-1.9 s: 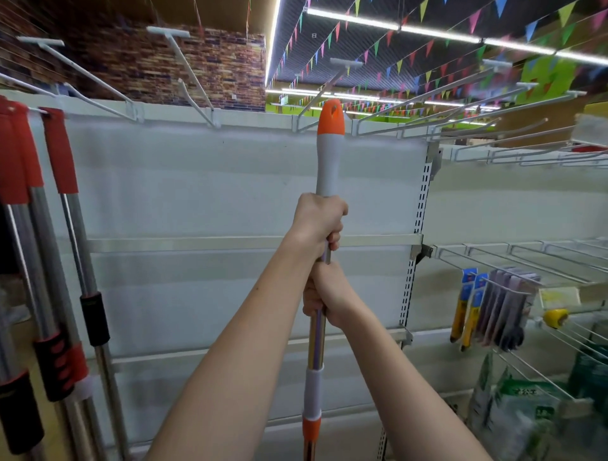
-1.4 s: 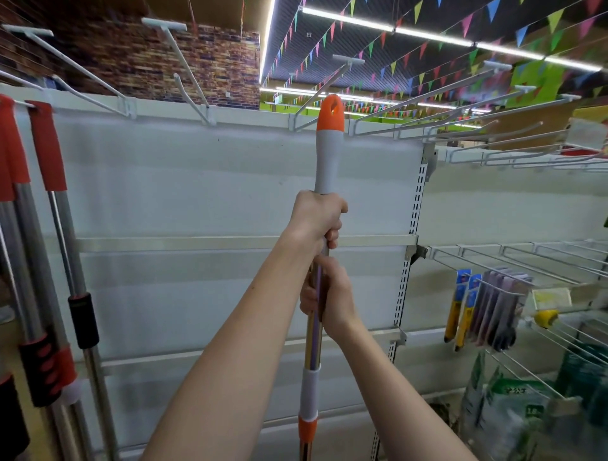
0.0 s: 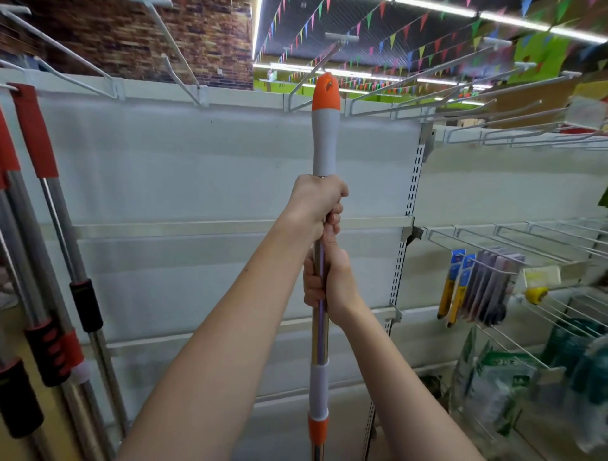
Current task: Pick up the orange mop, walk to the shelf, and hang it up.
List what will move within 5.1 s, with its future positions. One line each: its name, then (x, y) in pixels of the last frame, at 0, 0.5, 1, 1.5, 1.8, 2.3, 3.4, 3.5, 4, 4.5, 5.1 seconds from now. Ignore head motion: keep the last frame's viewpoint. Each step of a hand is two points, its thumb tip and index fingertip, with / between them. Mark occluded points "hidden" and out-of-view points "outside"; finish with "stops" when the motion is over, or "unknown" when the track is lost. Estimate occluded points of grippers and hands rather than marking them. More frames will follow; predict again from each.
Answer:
orange and gray mop: (320, 344) (357, 370) (367, 396) (349, 383) (349, 387) (341, 377) (301, 291) (296, 286) (284, 269) (285, 264) (277, 268)
left hand: (342, 197)/(334, 196) (344, 203)/(340, 200) (355, 206)/(346, 204) (349, 203)/(344, 198) (347, 203)/(340, 198) (341, 204)/(335, 196) (312, 192)/(305, 188) (310, 191)/(301, 187) (305, 184)/(295, 184) (306, 182)/(293, 182) (305, 172)/(294, 181)
right hand: (325, 225)/(318, 270) (331, 228)/(328, 276) (315, 262)/(339, 279) (307, 275)/(328, 271) (307, 277)/(324, 273) (301, 272)/(317, 266) (286, 239)/(293, 237) (284, 235)/(289, 235) (278, 225)/(284, 225) stops

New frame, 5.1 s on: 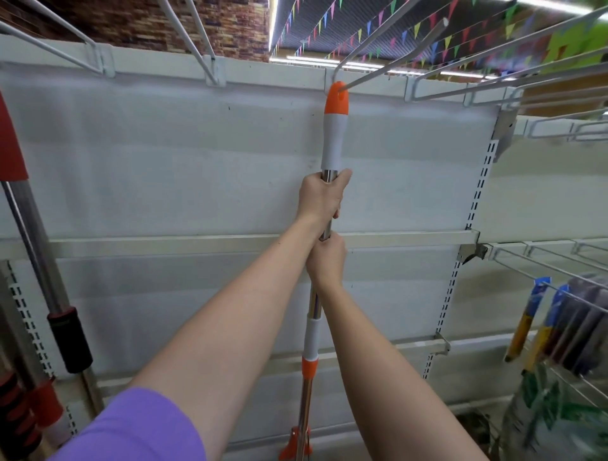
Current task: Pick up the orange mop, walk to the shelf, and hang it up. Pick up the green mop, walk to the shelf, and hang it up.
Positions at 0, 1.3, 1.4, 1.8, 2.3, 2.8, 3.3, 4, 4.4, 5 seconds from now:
orange and gray mop: (314, 307) (398, 320) (398, 320) hidden hidden hidden hidden hidden hidden hidden
left hand: (348, 175)/(334, 187) outside outside outside outside outside outside outside outside outside
right hand: (313, 239)/(318, 248) outside outside outside outside outside outside outside outside outside

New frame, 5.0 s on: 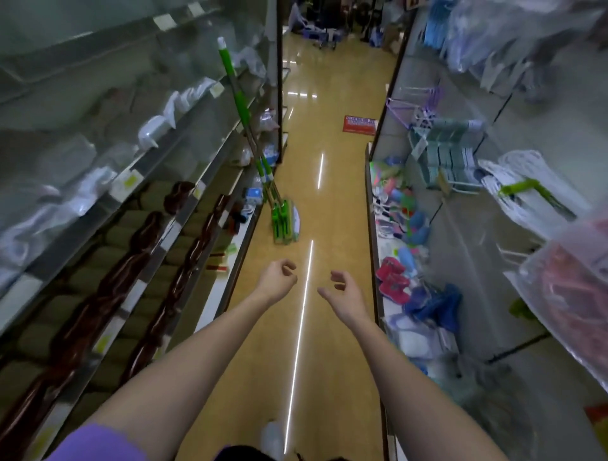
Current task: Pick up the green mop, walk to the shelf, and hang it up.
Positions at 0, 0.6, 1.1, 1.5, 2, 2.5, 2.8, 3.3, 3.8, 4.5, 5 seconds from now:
green sponge mop: (257, 157) (257, 157) (257, 157) (257, 157) (257, 157) (247, 157) (258, 164) (264, 159) (261, 184) (252, 239) (215, 317)
left hand: (295, 276)/(295, 269) (315, 174)/(313, 172) (299, 141)/(299, 141) (279, 125)/(280, 126) (255, 108)/(249, 103) (251, 87)/(242, 93) (258, 94)/(260, 100) (261, 84)/(268, 84) (264, 96)/(275, 96) (253, 136)/(267, 137) (191, 198)/(205, 190)
right hand: (318, 288)/(330, 274) (326, 174)/(331, 171) (311, 138)/(313, 136) (290, 118)/(291, 116) (258, 107)/(255, 106) (254, 111)/(249, 111) (264, 119)/(253, 119) (279, 116)/(276, 118) (286, 139)/(279, 140) (286, 175)/(277, 178) (241, 242)/(236, 238)

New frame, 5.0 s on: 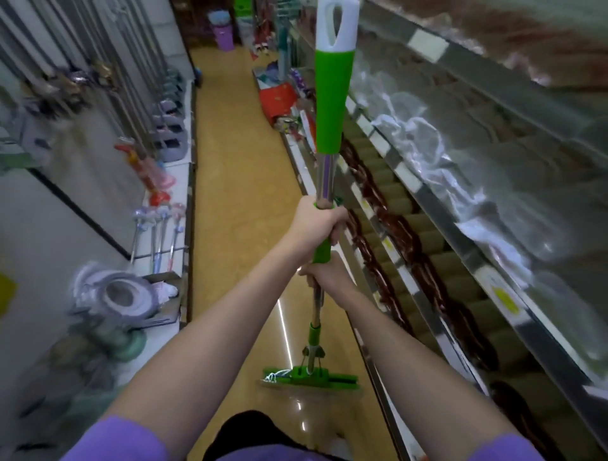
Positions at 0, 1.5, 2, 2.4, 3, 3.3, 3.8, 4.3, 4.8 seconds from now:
green sponge mop: (320, 278) (226, 79) (222, 58) (219, 40) (218, 22) (219, 16) (222, 3) (234, 2) outside
left hand: (341, 219)/(334, 229) (221, 22)/(217, 20) (212, 7)/(208, 5) outside outside outside outside outside outside
right hand: (302, 273)/(309, 272) (212, 56)/(216, 54) (207, 38)/(209, 36) (205, 20)/(208, 19) (208, 5)/(211, 2) outside outside outside outside

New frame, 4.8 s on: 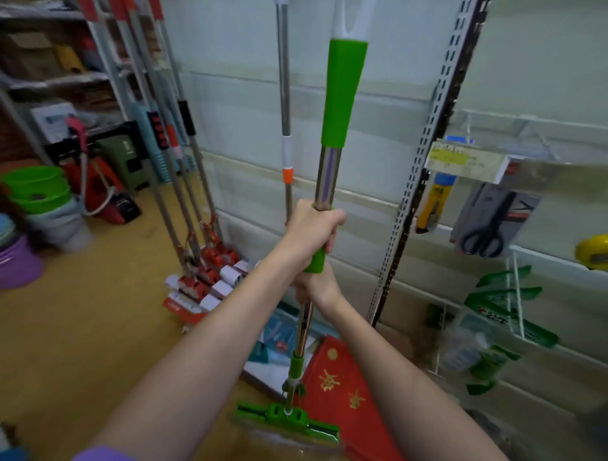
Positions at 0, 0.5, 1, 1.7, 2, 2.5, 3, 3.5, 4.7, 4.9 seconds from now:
green sponge mop: (311, 288) (347, 243) (372, 212) (394, 201) (398, 197) (392, 202) (391, 207) (391, 211) (399, 185) (404, 177)
left hand: (343, 222)/(334, 228) (366, 170)/(354, 175) (392, 127)/(373, 130) (436, 64)/(418, 74) (437, 54)/(426, 64) (432, 61)/(425, 73) (438, 66)/(426, 70) (458, 35)/(429, 38) (449, 46)/(438, 40) (454, 40)/(442, 42)
right hand: (290, 282)/(297, 277) (315, 222)/(321, 223) (332, 175)/(336, 184) (360, 170)/(369, 174) (357, 165)/(373, 168) (353, 175)/(370, 174) (380, 143)/(375, 145) (379, 138)/(382, 140) (394, 118)/(395, 120) (399, 111)/(399, 117)

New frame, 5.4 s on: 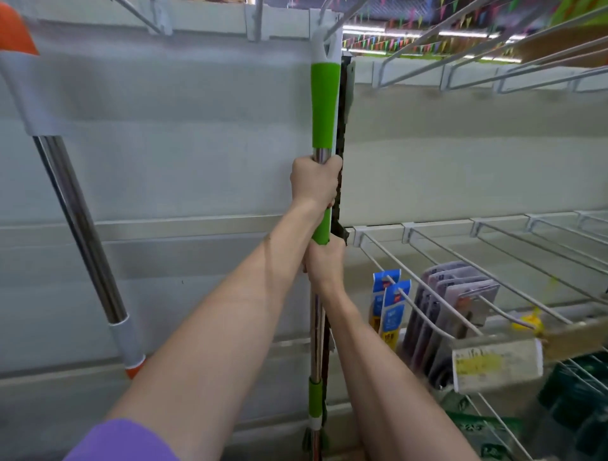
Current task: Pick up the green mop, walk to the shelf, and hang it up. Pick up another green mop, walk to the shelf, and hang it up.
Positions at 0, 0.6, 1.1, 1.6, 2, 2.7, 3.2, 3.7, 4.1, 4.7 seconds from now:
green sponge mop: (317, 290) (315, 292) (317, 308) (317, 308) (317, 308) hidden hidden hidden hidden hidden
left hand: (332, 168)/(326, 173) (339, 151)/(319, 156) (317, 225)/(315, 220) (405, 365)/(416, 372) outside outside outside outside outside outside
right hand: (301, 238)/(307, 252) (294, 239)/(303, 253) (297, 301)/(316, 288) (424, 415)/(441, 406) outside outside outside outside outside outside

